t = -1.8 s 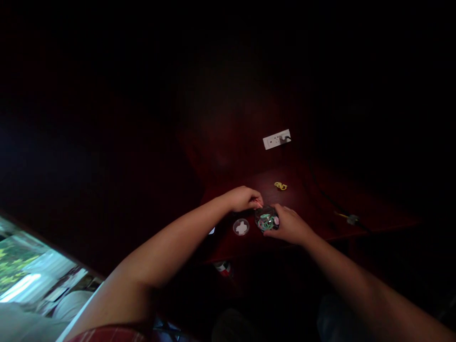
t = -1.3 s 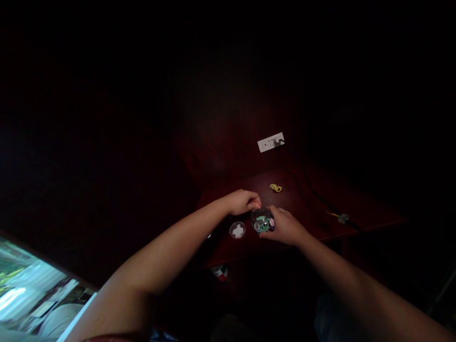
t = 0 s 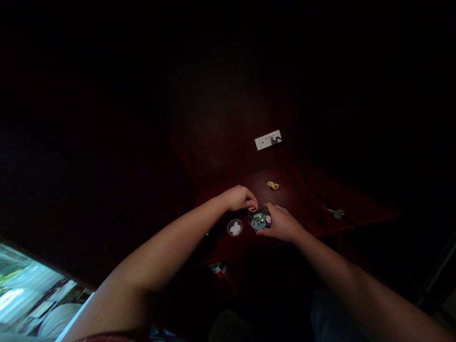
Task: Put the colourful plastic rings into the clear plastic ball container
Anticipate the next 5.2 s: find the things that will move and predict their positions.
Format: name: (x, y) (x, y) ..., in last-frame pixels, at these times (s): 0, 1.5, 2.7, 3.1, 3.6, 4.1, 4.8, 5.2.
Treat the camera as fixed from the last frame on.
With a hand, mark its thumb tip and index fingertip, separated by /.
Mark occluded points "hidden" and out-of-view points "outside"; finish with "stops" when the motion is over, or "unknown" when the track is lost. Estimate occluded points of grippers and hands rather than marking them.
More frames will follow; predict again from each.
bunch of pink plastic rings: (253, 208) (254, 208) (257, 205) (258, 210) (265, 218) stops
bunch of yellow plastic rings: (273, 185) (273, 185) (273, 185) (273, 185) (273, 185) (273, 184) (267, 189) (250, 185)
left hand: (255, 205)/(257, 207) (253, 206)/(255, 206) (258, 203)/(256, 205) (259, 206)/(256, 206) (266, 189)/(262, 183) (278, 187)/(274, 180) (268, 189)/(270, 190) (251, 184)/(254, 183)
right hand: (259, 233)/(261, 209) (259, 233)/(261, 208) (259, 233)/(262, 210) (259, 234)/(262, 210) (265, 234)/(269, 209) (270, 219)/(270, 211) (269, 221)/(270, 209) (262, 228)/(268, 207)

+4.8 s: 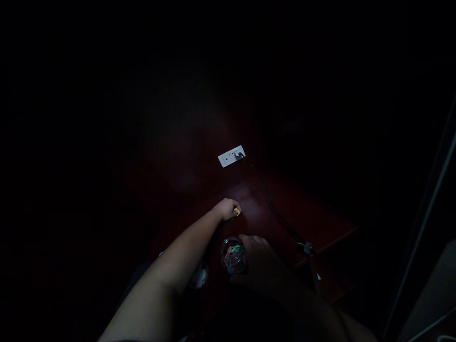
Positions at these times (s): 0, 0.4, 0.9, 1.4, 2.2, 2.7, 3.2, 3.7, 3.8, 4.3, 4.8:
clear plastic ball container: (234, 256) (231, 250) (224, 244) stops
bunch of pink plastic rings: (233, 257) (231, 254) (224, 247) (226, 245) (224, 247) (224, 247) (224, 247) hidden hidden hidden hidden
bunch of yellow plastic rings: (237, 212) (215, 212) (220, 224) (218, 224) (218, 232) (218, 231) (219, 234) (225, 245) stops
left hand: (237, 212)/(240, 212) (216, 211)/(220, 208) (221, 222)/(226, 218) (218, 225)/(223, 221) (219, 234)/(222, 230) (218, 232)/(223, 228) (219, 233)/(223, 227) (222, 235)/(222, 230) (222, 233)/(223, 229) (217, 228)/(223, 224) (220, 227)/(223, 226)
right hand: (237, 260)/(238, 243) (231, 270)/(236, 240) (222, 259)/(231, 234) stops

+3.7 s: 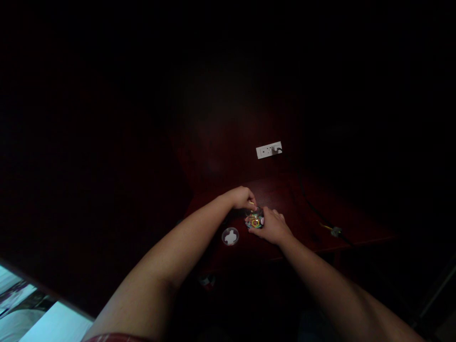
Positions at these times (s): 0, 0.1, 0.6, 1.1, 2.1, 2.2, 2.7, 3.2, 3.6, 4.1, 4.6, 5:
small pale plastic ring: (225, 221) (225, 221) (225, 221) (225, 221) (225, 221) (225, 221) (239, 213) (247, 211) (249, 209) (251, 210) hidden hidden
left hand: (255, 210)/(255, 207) (255, 209)/(255, 206) (251, 204)/(255, 203) (254, 204)/(256, 205) (224, 216)/(227, 211) (225, 222)/(229, 216) (237, 213)/(237, 212) (251, 210)/(246, 210) (250, 209)/(249, 209) (252, 211)/(251, 212) (244, 211)/(241, 208) (239, 244)/(234, 222)

